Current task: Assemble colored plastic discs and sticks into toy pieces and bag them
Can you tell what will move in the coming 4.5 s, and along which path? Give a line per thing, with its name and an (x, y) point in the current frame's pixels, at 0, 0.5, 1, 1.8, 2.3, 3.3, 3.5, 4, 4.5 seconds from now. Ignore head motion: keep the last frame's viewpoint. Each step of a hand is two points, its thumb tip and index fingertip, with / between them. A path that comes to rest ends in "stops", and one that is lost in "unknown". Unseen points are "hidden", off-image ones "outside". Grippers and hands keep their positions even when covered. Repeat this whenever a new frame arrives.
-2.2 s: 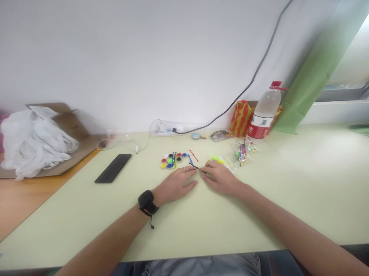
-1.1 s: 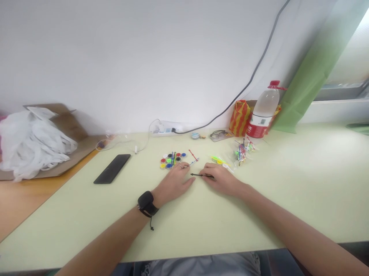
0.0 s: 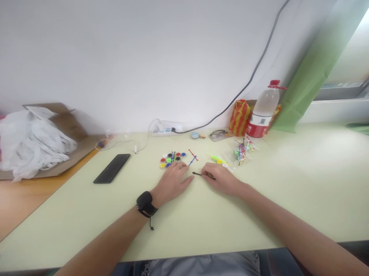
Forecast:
black plastic stick: (204, 176) (204, 170) (206, 168) (204, 165) (207, 162) (207, 166) (208, 166) (205, 163) (201, 164)
black plastic disc: (178, 159) (178, 159) (179, 160) (182, 163) (199, 180) (176, 164) (179, 165) (186, 169) (195, 174)
yellow plastic stick: hidden hidden hidden hidden (200, 188) (184, 174) (184, 175) (176, 163) (175, 160)
left hand: (193, 177)/(193, 171) (195, 180)/(198, 170) (187, 172)/(188, 161) (186, 170)/(185, 163) (198, 183)/(201, 179) (180, 165)/(183, 162) (184, 168)/(184, 165) (177, 165)/(179, 158) (199, 179)/(200, 172)
right hand: (206, 175)/(204, 179) (209, 173)/(207, 175) (213, 172)/(208, 174) (210, 168)/(205, 168) (213, 163)/(210, 165) (213, 167)/(206, 167) (212, 168)/(206, 168) (212, 167)/(205, 163) (204, 166)/(205, 168)

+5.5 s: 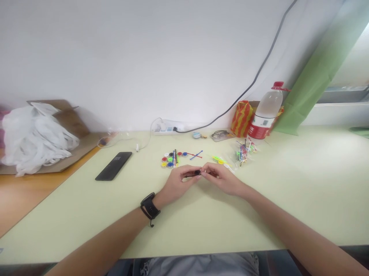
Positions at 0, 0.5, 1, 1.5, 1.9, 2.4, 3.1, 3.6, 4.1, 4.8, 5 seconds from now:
black plastic stick: (195, 175) (196, 177) (203, 175) (199, 172) (199, 172) (199, 176) (198, 171) (199, 171) (201, 175) (199, 171) (198, 169)
left hand: (201, 177)/(205, 170) (198, 179)/(200, 176) (201, 181)/(203, 178) (198, 172)/(196, 168) (198, 171)/(196, 168) (200, 176)/(200, 171) (197, 172)/(196, 168) (198, 173)/(197, 170) (200, 175)/(200, 170) (196, 171)/(197, 166) (197, 170)/(197, 165)
right hand: (202, 173)/(204, 178) (202, 174)/(203, 175) (204, 170)/(204, 169) (207, 168)/(202, 156) (211, 161)/(219, 181) (201, 176)/(204, 176) (208, 165)/(208, 177) (204, 169)/(210, 172) (202, 174)/(203, 173) (210, 160)/(213, 171) (208, 162)/(210, 166)

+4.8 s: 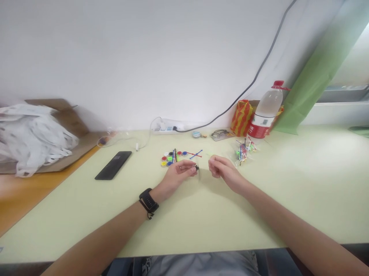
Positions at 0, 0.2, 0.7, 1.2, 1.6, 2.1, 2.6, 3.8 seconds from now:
black plastic stick: (199, 169) (198, 168) (196, 167) (197, 166) (190, 160) (191, 158) (193, 161) (207, 167)
black plastic disc: (197, 167) (197, 168) (195, 166) (195, 165) (189, 160) (189, 159) (191, 161) (208, 167)
left hand: (196, 170)/(196, 165) (196, 169)/(197, 164) (195, 167)/(195, 163) (194, 166)/(195, 162) (187, 159)/(189, 161) (186, 159)/(188, 161) (191, 165)/(189, 162) (188, 172)/(191, 165)
right hand: (210, 159)/(213, 170) (208, 161)/(210, 165) (208, 160)/(210, 165) (206, 162)/(208, 165) (222, 154)/(222, 153) (220, 167)/(214, 166) (217, 168)/(212, 168) (211, 170)/(207, 169)

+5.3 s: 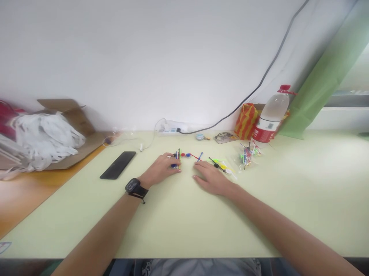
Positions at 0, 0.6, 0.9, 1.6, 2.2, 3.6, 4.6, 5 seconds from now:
blue plastic stick: (199, 158) (195, 164) (195, 165) (193, 167) (198, 159) (216, 176) (207, 180) (208, 181)
blue plastic disc: (189, 155) (189, 155) (189, 155) (189, 155) (189, 155) (201, 182) (209, 182) (208, 183)
left hand: (181, 171)/(182, 166) (182, 171)/(184, 164) (182, 170)/(185, 163) (184, 169)/(188, 161) (185, 168)/(189, 165) (201, 186)/(203, 183) (211, 185)/(212, 181) (212, 184)/(211, 181)
right hand: (195, 177)/(192, 170) (196, 178)/(192, 170) (196, 178)/(191, 169) (199, 168)/(193, 168) (205, 167)/(195, 163) (221, 176)/(221, 183) (217, 181)/(211, 182) (217, 182)/(212, 183)

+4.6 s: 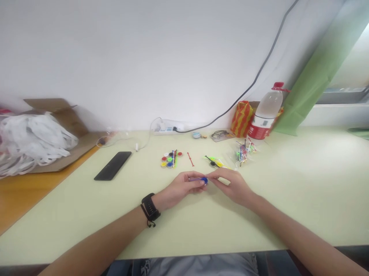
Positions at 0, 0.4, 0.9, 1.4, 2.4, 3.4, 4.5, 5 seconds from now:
blue plastic stick: (203, 179) (203, 179) (204, 182) (201, 186) (203, 176) (203, 172) (193, 168) (195, 171)
blue plastic disc: (205, 180) (204, 181) (204, 181) (202, 183) (203, 176) (202, 174) (191, 168) (194, 170)
left hand: (207, 184)/(208, 179) (208, 182)/(207, 179) (209, 186)/(208, 181) (202, 188)/(203, 185) (202, 177)/(201, 173) (201, 176)/(200, 172) (194, 166)/(193, 169) (193, 165)/(195, 169)
right hand: (213, 179)/(207, 180) (213, 180)/(208, 182) (210, 183)/(210, 182) (210, 185)/(211, 187) (218, 165)/(224, 186) (211, 174)/(211, 173) (217, 172)/(214, 158) (217, 172)/(210, 164)

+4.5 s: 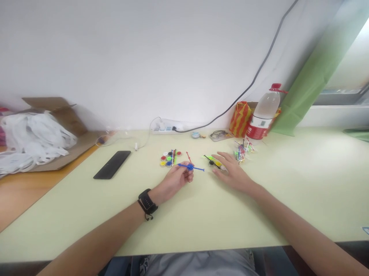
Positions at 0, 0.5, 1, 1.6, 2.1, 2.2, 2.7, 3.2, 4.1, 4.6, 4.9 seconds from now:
blue plastic stick: (191, 167) (193, 170) (196, 173) (204, 170) (207, 165) (207, 165) (210, 160) stops
red plastic stick: (189, 158) (189, 158) (189, 158) (189, 158) (189, 158) (189, 158) (192, 161) (201, 183) (201, 174) stops
blue plastic disc: (190, 167) (192, 169) (195, 173) (204, 171) (207, 165) (208, 165) (211, 161) stops
red plastic disc: (179, 153) (179, 153) (179, 153) (179, 153) (184, 157) (185, 158) (190, 162) (194, 168) (202, 176) stops
left hand: (193, 165)/(192, 168) (192, 164)/(194, 168) (196, 171)/(195, 170) (192, 176)/(197, 167) (189, 170)/(188, 157) (190, 171)/(190, 158) (196, 180)/(199, 171) (200, 186)/(208, 181) (195, 174)/(197, 177) stops
right hand: (215, 171)/(212, 157) (216, 171)/(208, 163) (214, 171)/(209, 165) (211, 182)/(206, 178) (212, 179)/(207, 173) (210, 182)/(205, 177) (209, 180)/(205, 167) (210, 181)/(207, 181) (210, 174)/(210, 172) (209, 175)/(211, 174) (210, 177)/(211, 175)

